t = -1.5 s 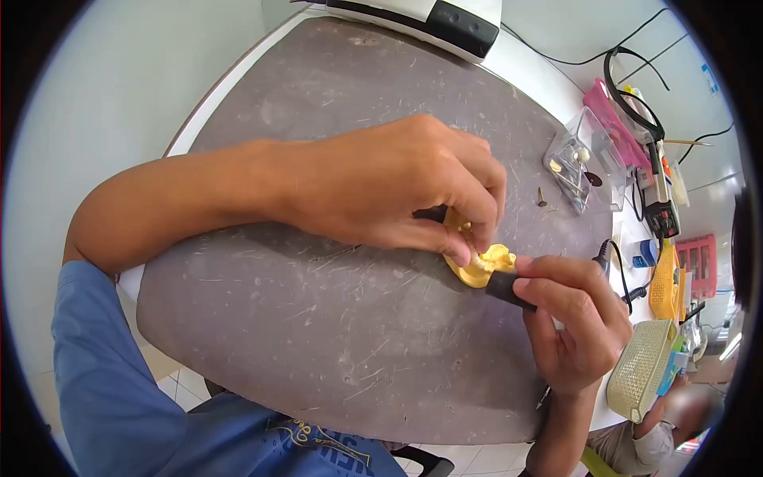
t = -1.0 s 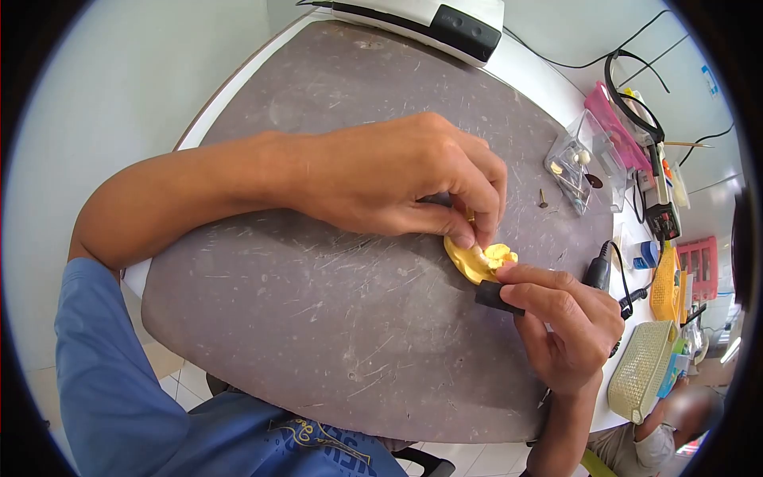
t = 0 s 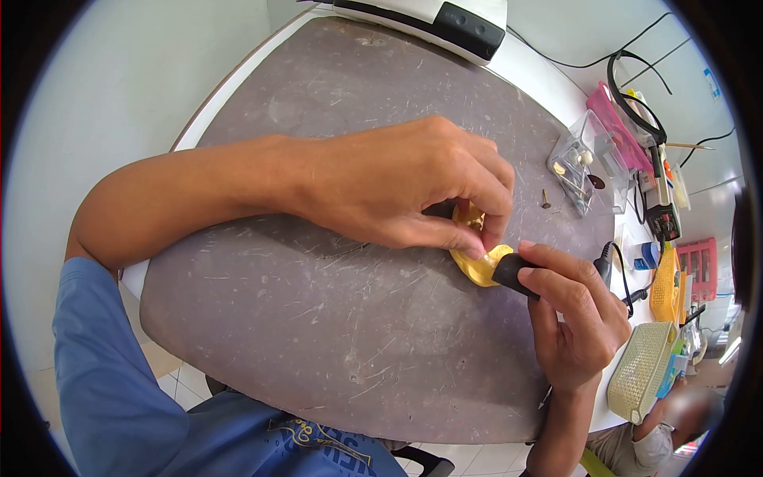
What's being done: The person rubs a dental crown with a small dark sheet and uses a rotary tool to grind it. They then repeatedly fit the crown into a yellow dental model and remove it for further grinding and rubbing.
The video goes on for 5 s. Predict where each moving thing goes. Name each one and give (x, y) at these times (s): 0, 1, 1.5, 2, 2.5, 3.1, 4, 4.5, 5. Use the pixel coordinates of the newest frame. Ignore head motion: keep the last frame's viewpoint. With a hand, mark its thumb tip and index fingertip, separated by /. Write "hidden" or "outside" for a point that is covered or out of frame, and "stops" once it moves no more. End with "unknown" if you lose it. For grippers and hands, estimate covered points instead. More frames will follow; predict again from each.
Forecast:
yellow dental model: (479, 260) (477, 259) (477, 260) (477, 256) (476, 251) (476, 255) (494, 240) (499, 249) (499, 242)
ivory dental crown bridge: (486, 255) (484, 261) (486, 260) (487, 260) (488, 260) (488, 262) (511, 239) (514, 249) (515, 241)
small dark sheet: (514, 273) (511, 272) (511, 269) (509, 268) (508, 265) (501, 268) (541, 213) stops
right hand: (522, 277)/(528, 270) (520, 277)/(524, 266) (516, 278)/(522, 265) (514, 274)/(521, 265) (513, 273)/(519, 260) (512, 273)/(512, 254) (503, 285)/(527, 259) (496, 287)/(509, 268) (503, 279)/(515, 263)

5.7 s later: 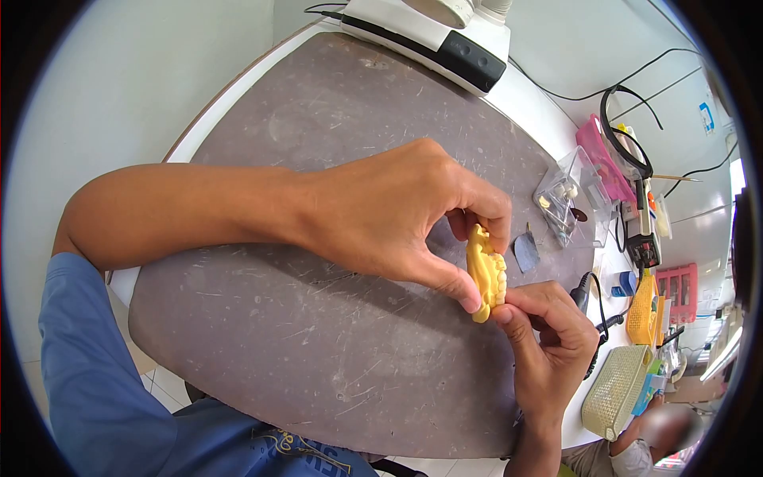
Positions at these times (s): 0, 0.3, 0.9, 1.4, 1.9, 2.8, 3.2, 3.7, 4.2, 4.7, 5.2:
yellow dental model: (485, 273) (485, 271) (480, 289) (482, 283) (478, 278) (479, 286) (482, 284) (470, 284) (475, 290) (467, 291) (462, 288)
ivory dental crown bridge: (502, 277) (503, 275) (497, 289) (500, 285) (495, 280) (497, 289) (500, 285) (470, 287) (479, 293) (472, 290) (469, 285)
left hand: (456, 309)/(488, 253) (457, 307)/(488, 253) (452, 320)/(495, 272) (455, 315)/(494, 266) (451, 312)/(488, 261) (452, 313)/(496, 272) (454, 313)/(495, 269) (439, 301)/(470, 266) (450, 295)/(466, 278) (448, 297)/(465, 281) (444, 288)/(461, 273)
right hand: (492, 309)/(499, 294) (492, 308)/(500, 290) (481, 318)/(491, 301) (488, 313)/(497, 295) (480, 315)/(494, 296) (479, 315)/(490, 294) (484, 311)/(496, 294) (545, 275)/(554, 251) (536, 262)/(553, 234) (480, 308)/(490, 285) (491, 300)/(492, 289)

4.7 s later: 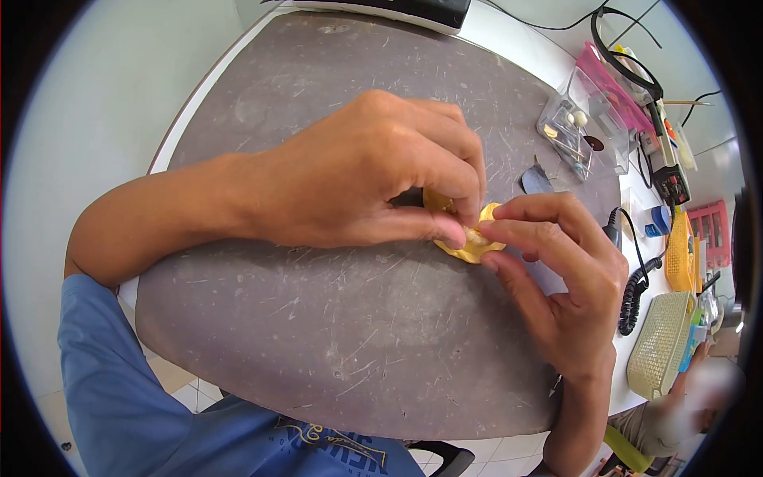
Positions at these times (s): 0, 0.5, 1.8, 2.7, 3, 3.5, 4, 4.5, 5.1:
yellow dental model: (467, 236) (459, 233) (470, 228) (463, 229) (464, 230) (467, 232) (468, 246) (468, 246) (482, 233)
small dark sheet: (536, 182) (536, 182) (547, 204) (516, 227) (513, 227) (511, 239) (510, 233) (513, 233) (534, 207)
left hand: (444, 247)/(460, 224) (438, 237)/(455, 216) (440, 232)/(448, 222) (444, 231)/(451, 221) (441, 230)/(451, 221) (442, 241)/(475, 228) (439, 243)/(455, 240) (442, 243)/(452, 239) (453, 249)/(465, 226)
right hand: (488, 257)/(493, 225) (500, 246)/(497, 230) (569, 203)/(572, 192) (542, 223)/(540, 217) (540, 222)/(534, 214) (532, 247)/(520, 194) (517, 251)/(495, 221) (511, 247)/(499, 225) (551, 227)/(539, 178)

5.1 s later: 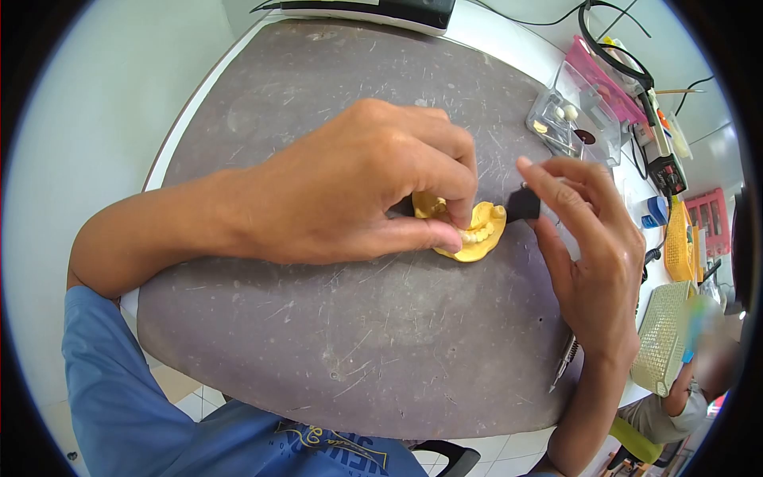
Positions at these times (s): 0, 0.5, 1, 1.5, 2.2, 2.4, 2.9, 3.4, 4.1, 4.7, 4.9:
yellow dental model: (470, 231) (470, 238) (469, 244) (471, 246) (475, 249) (474, 245) (467, 248) (453, 243) stops
ivory dental crown bridge: (472, 235) (469, 244) (470, 250) (471, 251) (469, 257) (470, 254) (482, 238) (475, 281) (461, 392) stops
small dark sheet: (523, 204) (523, 223) stops
black rotary tool: (570, 348) (591, 290) (615, 299) (640, 373) (545, 343) (527, 334) (538, 332) (618, 474) outside outside outside
left hand: (442, 249)/(453, 226) (442, 249)/(442, 234) (448, 265)/(449, 237) (452, 264)/(449, 242) (440, 273)/(454, 246) (444, 270)/(455, 242) (467, 258)/(471, 232) (468, 299)/(489, 281) (453, 399)/(478, 381) stops
right hand: (542, 223)/(526, 175) (563, 307)/(597, 343) (601, 317)/(587, 345) (597, 378)/(580, 391) (457, 292)/(528, 235) (451, 279)/(514, 238) (454, 284)/(527, 232) (626, 429)/(612, 311) (451, 443)/(516, 438) (441, 461)/(502, 436) (437, 460)/(501, 434)

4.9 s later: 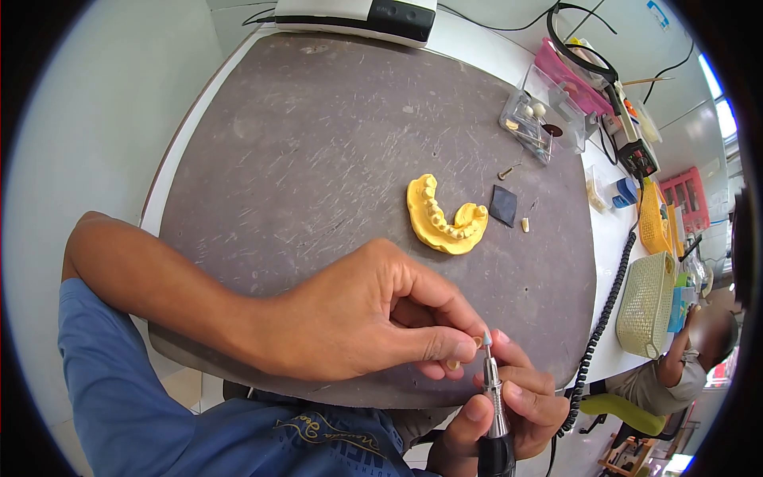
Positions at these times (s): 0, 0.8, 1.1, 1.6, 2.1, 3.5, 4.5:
ivory dental crown bridge: (469, 349) (470, 350) (470, 351) (476, 339) (476, 339) (478, 341) (457, 230)
black rotary tool: (496, 441) (494, 442) (496, 441) (506, 443) (501, 439) (508, 443) (577, 240)
right hand: (458, 411)/(509, 387) (469, 408)/(516, 391) (473, 409)/(519, 391) (488, 421)/(526, 392) (472, 414)/(518, 391) (492, 415)/(530, 390) (566, 258)/(586, 243)

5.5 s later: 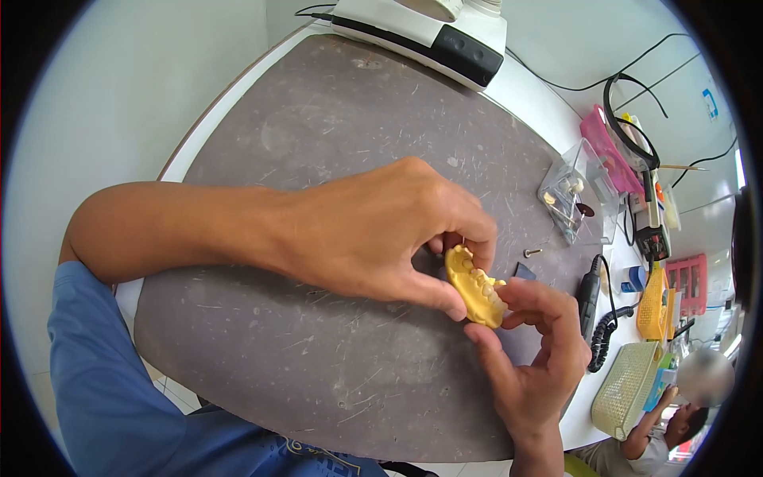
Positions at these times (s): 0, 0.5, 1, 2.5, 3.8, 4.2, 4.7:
yellow dental model: (475, 292) (493, 296) (494, 303) (475, 301) (440, 333) stops
ivory dental crown bridge: (489, 290) (507, 290) (509, 294) (496, 298) hidden (454, 303) (455, 311)
small dark sheet: (523, 273) (523, 273) (523, 273) (523, 273) (520, 284) (524, 284) (538, 280)
left hand: (442, 317)/(480, 266) (465, 310)/(492, 272) (466, 315)/(491, 279) (466, 338)/(498, 294) (458, 327)/(494, 313) (429, 305)/(451, 290) (434, 315)/(450, 300)
right hand: (463, 326)/(506, 288) (480, 336)/(529, 297) (484, 336)/(527, 307) (475, 337)/(511, 295) (535, 296)/(549, 250) (530, 298)/(546, 265) (537, 290)/(546, 283)

